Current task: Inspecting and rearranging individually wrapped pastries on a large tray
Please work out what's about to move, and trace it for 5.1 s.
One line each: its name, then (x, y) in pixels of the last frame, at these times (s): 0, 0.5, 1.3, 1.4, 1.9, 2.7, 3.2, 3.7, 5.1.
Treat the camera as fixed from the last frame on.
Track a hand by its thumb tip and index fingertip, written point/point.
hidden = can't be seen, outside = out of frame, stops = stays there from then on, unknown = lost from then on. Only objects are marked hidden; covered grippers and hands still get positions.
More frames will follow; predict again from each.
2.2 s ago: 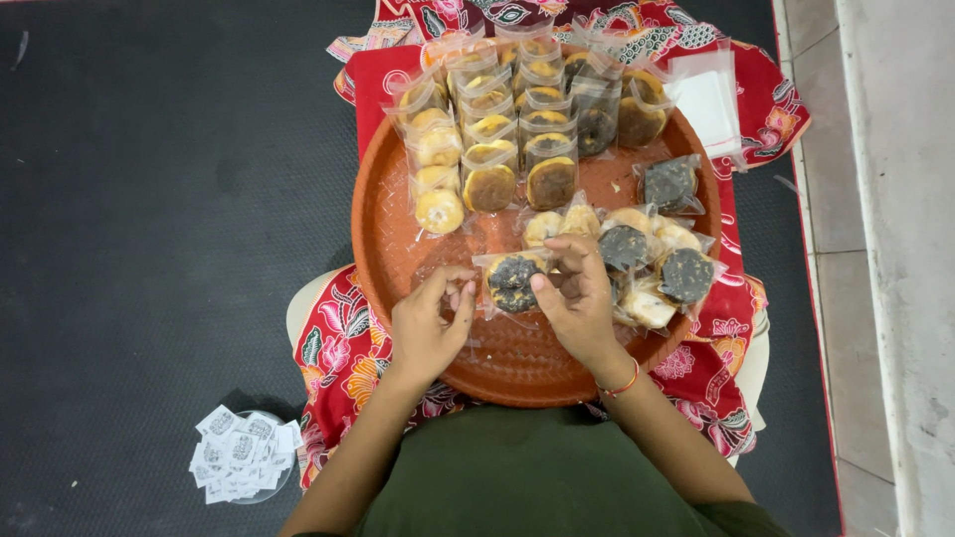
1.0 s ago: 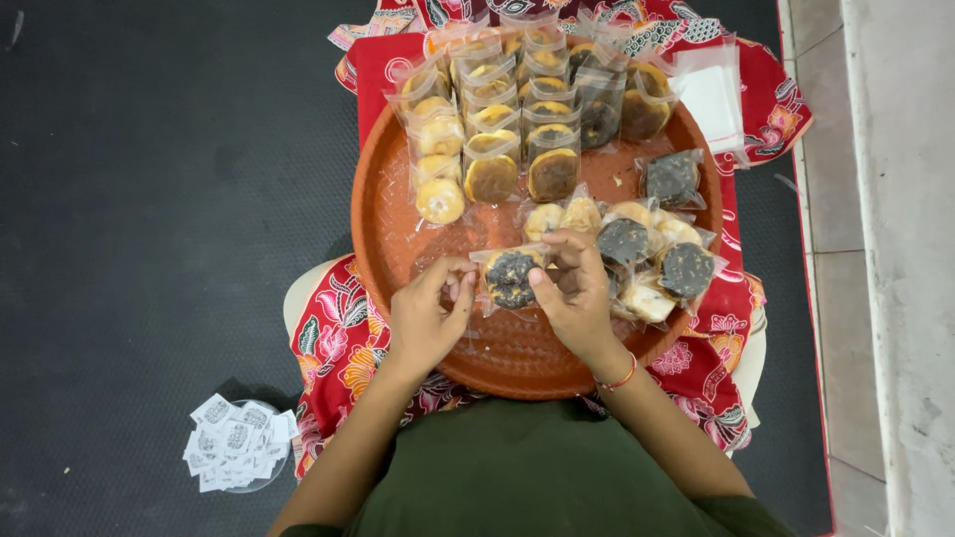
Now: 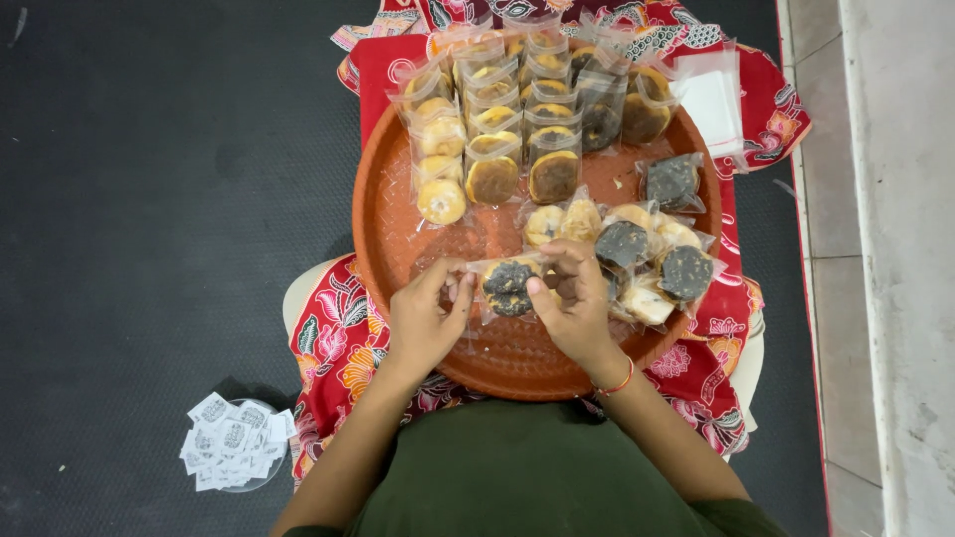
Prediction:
wrapped chocolate-topped donut with crumbs: (510, 286) (511, 287) (511, 288) (511, 288) (512, 287) (646, 189) (658, 175) (643, 176) (640, 174)
wrapped chocolate-topped yellow donut: (600, 122) (600, 122) (600, 122) (600, 122) (600, 122) (600, 122) (600, 122) (600, 122) (617, 98)
right hand: (531, 279)/(545, 249) (531, 278)/(545, 249) (530, 280)/(542, 251) (530, 279)/(544, 250) (529, 278)/(543, 250) (670, 199)/(712, 160) (667, 180)/(657, 154) (644, 184)/(642, 158) (646, 90)/(647, 74)

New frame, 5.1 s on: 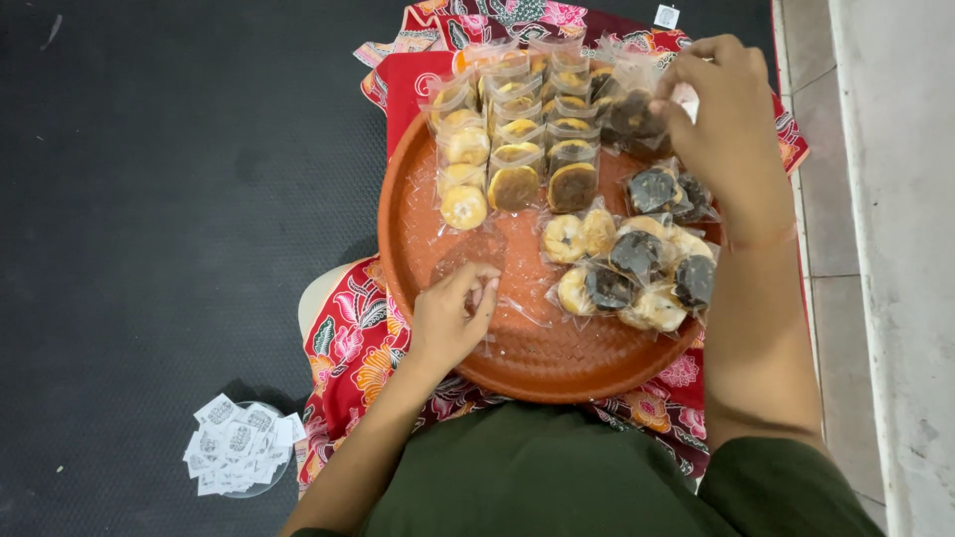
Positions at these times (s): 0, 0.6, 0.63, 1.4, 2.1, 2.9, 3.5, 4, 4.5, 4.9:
wrapped chocolate-topped yellow donut: (636, 116) (510, 304) (509, 304) (507, 311) stops
left hand: (490, 287)/(494, 276) (528, 354)/(513, 288) (527, 351)/(513, 290) (517, 323)/(510, 297) (517, 331)/(506, 302) (517, 330)/(501, 312) (518, 328)/(505, 305) (517, 328)/(504, 304) (519, 335)/(503, 308) (520, 334)/(500, 311)
right hand: (660, 111)/(663, 96) (540, 302)/(530, 308) (537, 305)/(528, 309) (517, 315)/(518, 306) (529, 327)/(542, 329) (523, 329)/(537, 327) (520, 321)/(518, 324) (521, 324)/(528, 322) (529, 336)/(541, 332) (526, 331)/(538, 329)

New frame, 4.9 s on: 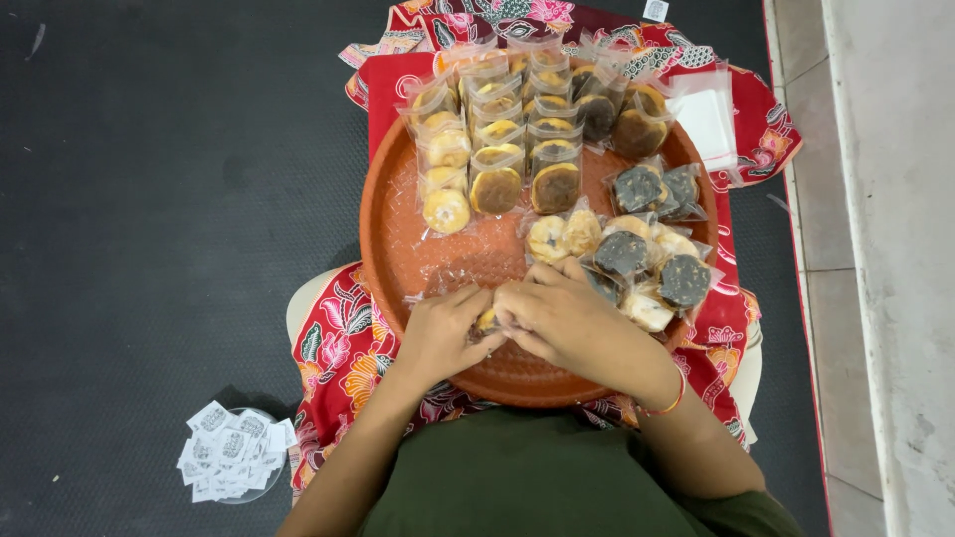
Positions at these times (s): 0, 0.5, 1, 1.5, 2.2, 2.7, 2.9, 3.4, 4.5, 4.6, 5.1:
right hand: (512, 334)/(524, 331) (502, 336)/(513, 334) (517, 343)/(507, 334) (514, 353)/(520, 347) (520, 338)/(530, 335) (518, 321)/(532, 323) stops

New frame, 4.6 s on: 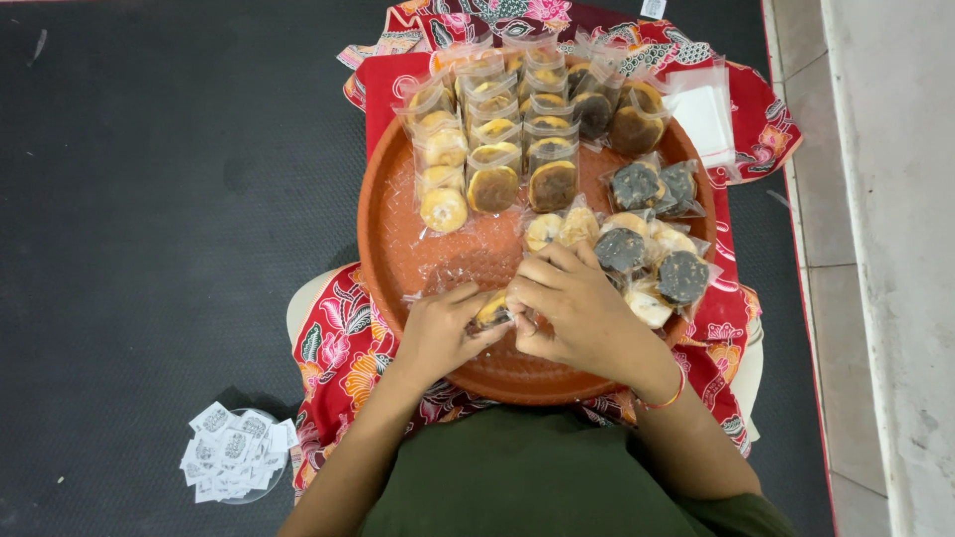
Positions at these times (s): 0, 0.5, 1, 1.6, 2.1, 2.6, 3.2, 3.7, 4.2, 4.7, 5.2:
wrapped chocolate-topped yellow donut: (494, 309) (494, 309) (493, 309) (501, 307) (484, 292) (464, 284) (489, 304) (498, 306) (518, 309) stops
left hand: (506, 328)/(499, 302) (507, 329)/(497, 305) (508, 327)/(494, 310) (507, 328)/(501, 300) (491, 316)/(482, 288) (482, 302)/(463, 277) (495, 321)/(491, 290) (498, 326)/(494, 291) (502, 318)/(502, 292) (499, 300)/(504, 297) (494, 297)/(501, 300)
right hand: (516, 315)/(532, 317) (516, 317)/(533, 317) (516, 315)/(530, 314) (537, 298)/(542, 304) (631, 241)/(618, 248) (536, 297)/(542, 287) (516, 309)/(505, 274) (518, 326)/(511, 291) (536, 319)/(547, 316) (540, 315)/(552, 310) (547, 300)/(548, 292)

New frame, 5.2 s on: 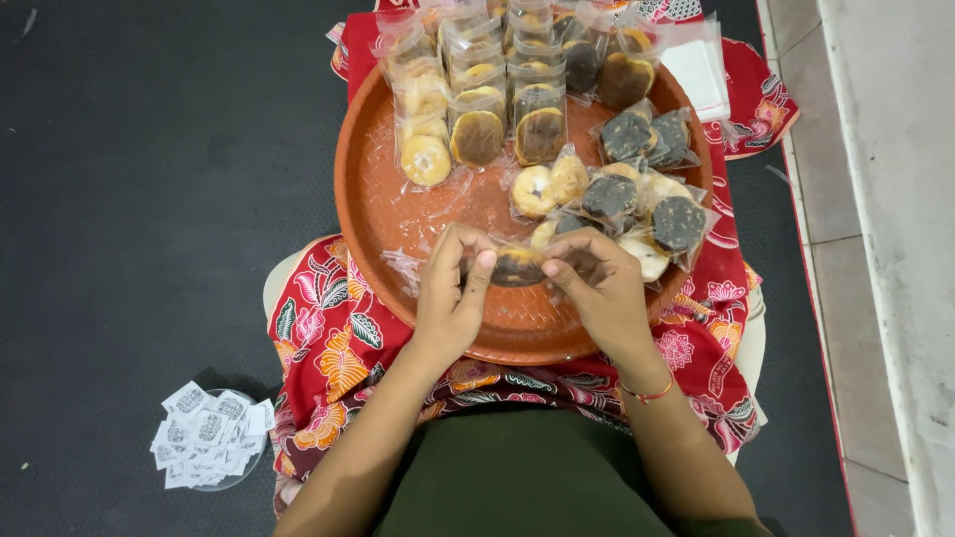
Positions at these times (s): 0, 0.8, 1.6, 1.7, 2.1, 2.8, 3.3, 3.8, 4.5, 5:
wrapped chocolate-topped yellow donut: (518, 264) (521, 242) (520, 198) (523, 197) (531, 196) (537, 202) (527, 213) (539, 281) (603, 114) (599, 120)
left hand: (488, 250)/(496, 255) (495, 251)/(498, 257) (497, 243)/(490, 252) (499, 244)/(492, 253) (499, 246)/(498, 258) (498, 245)/(492, 274) (520, 253)/(520, 236) (501, 292)/(534, 270) (466, 275)/(465, 257) (467, 279)/(464, 273)
right hand: (546, 261)/(548, 255) (552, 250)/(547, 246) (556, 235)/(552, 241) (549, 239)/(549, 246) (560, 232)/(553, 250) (573, 231)/(569, 254) (557, 244)/(568, 263) (548, 282)/(533, 270) (618, 137)/(629, 113) (615, 113)/(620, 106)

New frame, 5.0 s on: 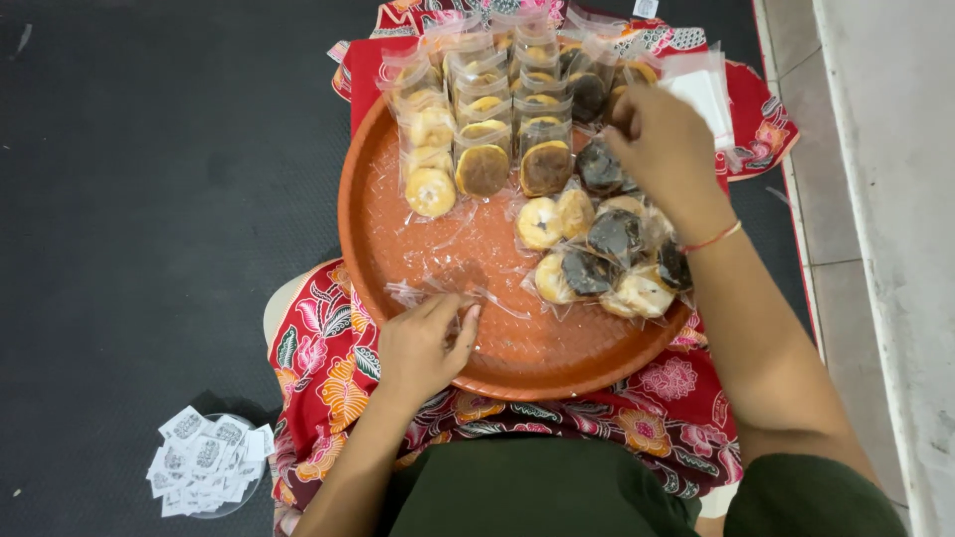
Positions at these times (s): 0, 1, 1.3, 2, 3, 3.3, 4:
wrapped chocolate-topped yellow donut: (586, 94) (562, 235) (530, 308) (520, 302) (512, 299) (515, 300) (422, 265)
left hand: (469, 309)/(467, 302) (542, 318)/(480, 247) (533, 324)/(523, 289) (508, 278)/(512, 296) (502, 296)/(509, 291) (502, 296)/(510, 295) (376, 265)/(405, 262)
right hand: (617, 136)/(622, 130) (568, 193)/(580, 205) (527, 281)/(539, 257) (536, 263)/(543, 247) (517, 275)/(509, 276) (529, 272)/(523, 273) (522, 283)/(508, 273)

